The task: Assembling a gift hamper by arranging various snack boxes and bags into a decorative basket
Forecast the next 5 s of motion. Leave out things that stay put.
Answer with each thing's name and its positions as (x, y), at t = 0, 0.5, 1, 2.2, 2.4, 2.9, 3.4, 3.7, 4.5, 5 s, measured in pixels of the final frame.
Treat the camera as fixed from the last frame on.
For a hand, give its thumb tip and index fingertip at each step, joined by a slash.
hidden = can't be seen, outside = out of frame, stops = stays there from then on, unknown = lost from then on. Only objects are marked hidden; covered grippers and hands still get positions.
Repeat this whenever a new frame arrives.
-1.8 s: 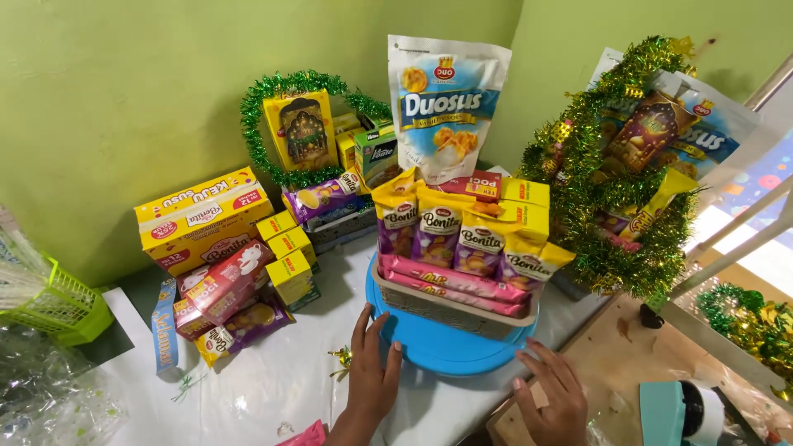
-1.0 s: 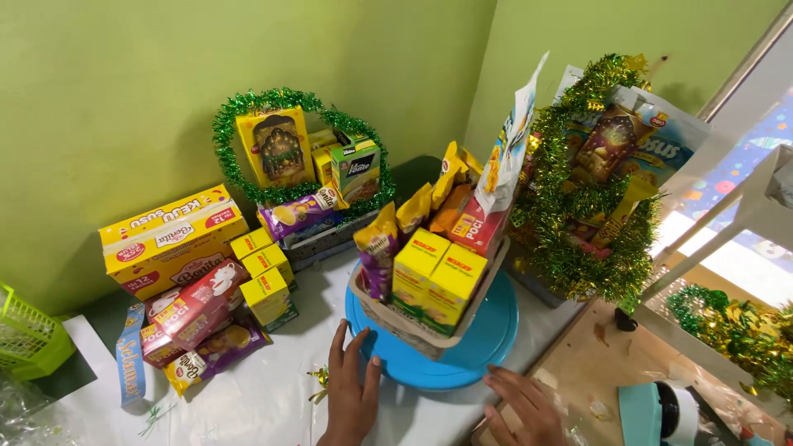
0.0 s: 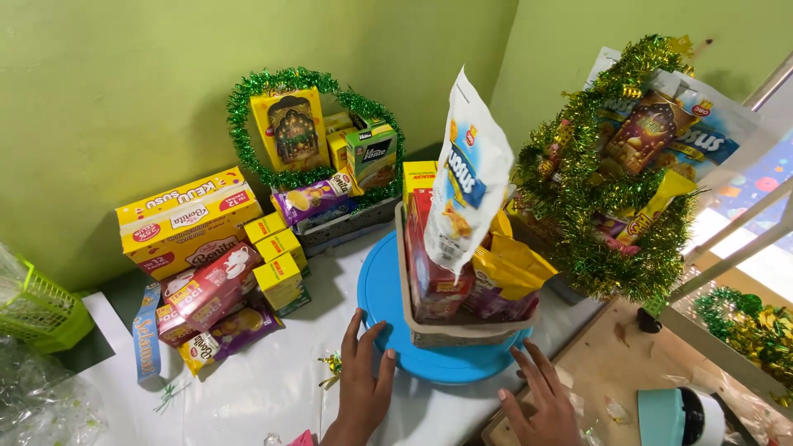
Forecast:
grey-beige basket packed with snacks: (465, 275) (459, 274) (448, 278) (461, 272) (461, 273) (455, 275) (457, 266) (448, 271) (456, 274) (460, 271)
right hand: (503, 389)/(511, 349) (486, 422)/(479, 385) (479, 432)/(468, 396) (506, 395)/(504, 376) (507, 392)/(505, 374) (512, 389)/(511, 364) (523, 381)/(526, 350) (516, 386)/(516, 356) (507, 389)/(516, 347) (507, 390)/(517, 348)

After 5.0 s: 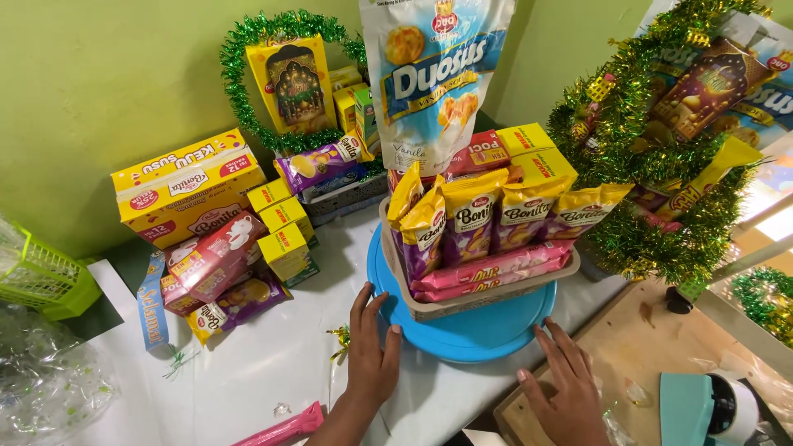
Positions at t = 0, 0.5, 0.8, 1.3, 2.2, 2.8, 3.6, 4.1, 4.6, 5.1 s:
left hand: (393, 324)/(387, 294) (394, 325)/(388, 295) (395, 325)/(387, 295) (395, 324)/(387, 294) (396, 324)/(389, 295) (396, 324)/(389, 296) (397, 326)/(387, 294) (404, 340)/(401, 318) (397, 334)/(396, 315) (396, 333)/(395, 315)
right hand: (523, 372)/(537, 329) (522, 382)/(523, 349) (520, 384)/(519, 347) (505, 399)/(500, 356) (524, 374)/(528, 341) (523, 374)/(524, 343) (519, 379)/(525, 338) (507, 381)/(515, 339) (503, 386)/(507, 345) (510, 379)/(520, 341)

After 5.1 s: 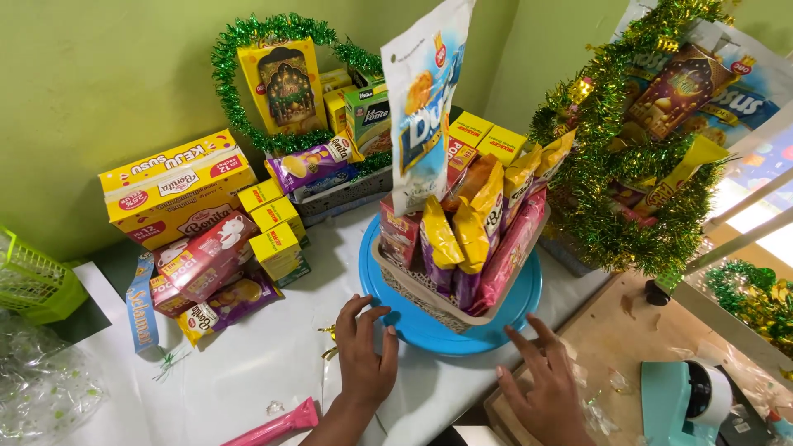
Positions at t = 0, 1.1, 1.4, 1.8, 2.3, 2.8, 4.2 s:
right hand: (498, 370)/(507, 333) (524, 358)/(533, 321) (503, 376)/(503, 340) (502, 375)/(502, 342) (502, 372)/(505, 331) (502, 380)/(498, 343) (491, 392)/(487, 356)

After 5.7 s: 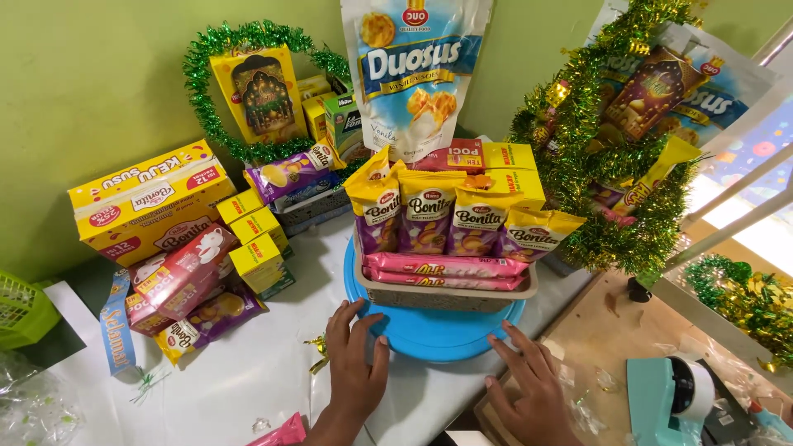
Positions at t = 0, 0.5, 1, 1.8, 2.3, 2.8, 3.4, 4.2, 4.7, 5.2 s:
left hand: (379, 338)/(380, 318) (385, 343)/(387, 323) (384, 349)/(388, 326) (331, 351)/(350, 315) (328, 349)/(348, 317) (331, 350)/(350, 318) (334, 344)/(353, 315) (372, 349)/(375, 324) (391, 355)/(395, 339) (399, 368)/(400, 349)
right hand: (489, 377)/(492, 339) (483, 380)/(489, 330) (469, 393)/(472, 347) (379, 373)/(365, 334) (368, 361)/(354, 326) (368, 363)/(355, 326) (371, 363)/(357, 326) (400, 376)/(384, 347) (434, 370)/(424, 361) (481, 356)/(472, 350)

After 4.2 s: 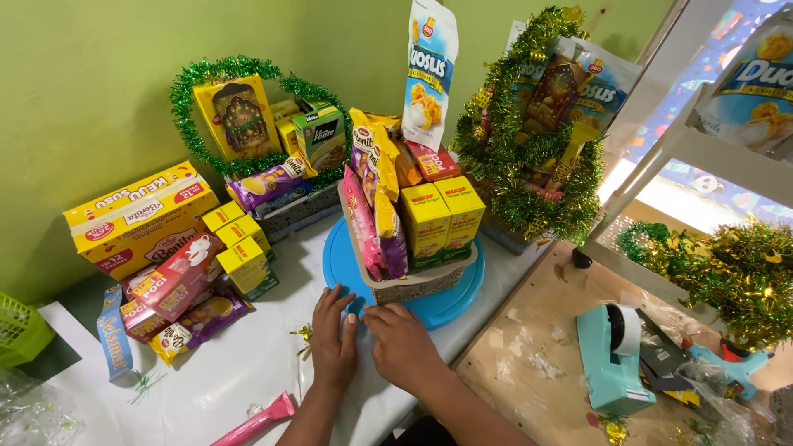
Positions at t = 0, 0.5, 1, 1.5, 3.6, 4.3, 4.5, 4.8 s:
white and blue Duosus snack pouch: (758, 89) (758, 89) (758, 89) (758, 89) hidden (426, 97) (412, 97) (405, 94)
left hand: (352, 315)/(353, 296) (369, 321)/(371, 307) (376, 330)/(376, 314) (435, 329)/(440, 316) (383, 360)/(391, 347) (376, 359)/(386, 345) stops
right hand: (379, 339)/(363, 316) (407, 330)/(399, 325) (447, 315)/(440, 313) (489, 314)/(474, 306) unknown

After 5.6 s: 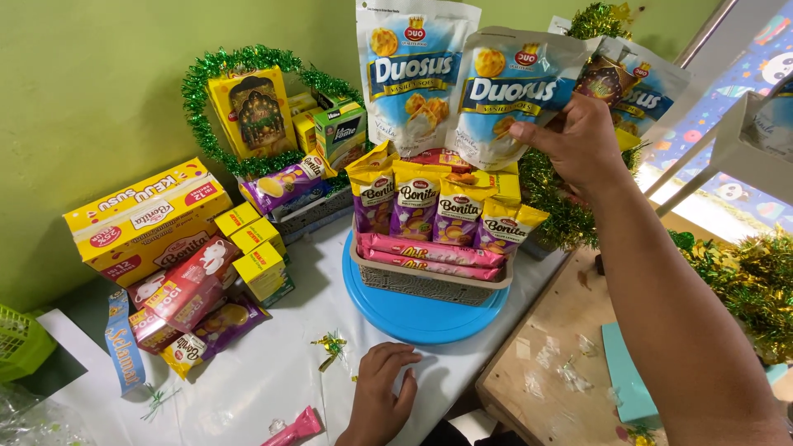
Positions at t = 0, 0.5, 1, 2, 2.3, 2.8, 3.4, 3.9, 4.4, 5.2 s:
grey-beige basket packed with snacks: (432, 242) (432, 242) (432, 242) (437, 236) (432, 238) (440, 239) (449, 236) (441, 237) stops
white and blue Duosus snack pouch: (509, 99) (507, 102) (519, 119) stops
left hand: (408, 373)/(419, 358) (405, 370)/(416, 354) (404, 369)/(414, 346) (403, 363)/(412, 341) stops
right hand: (510, 131)/(514, 110) (510, 131)/(512, 102) (541, 236)/(519, 229) (532, 317)/(522, 286) (510, 318)/(507, 284) (506, 337)/(490, 316) (499, 328)/(495, 299) (505, 321)/(504, 299) (506, 329)/(501, 307) (507, 328)/(507, 298)

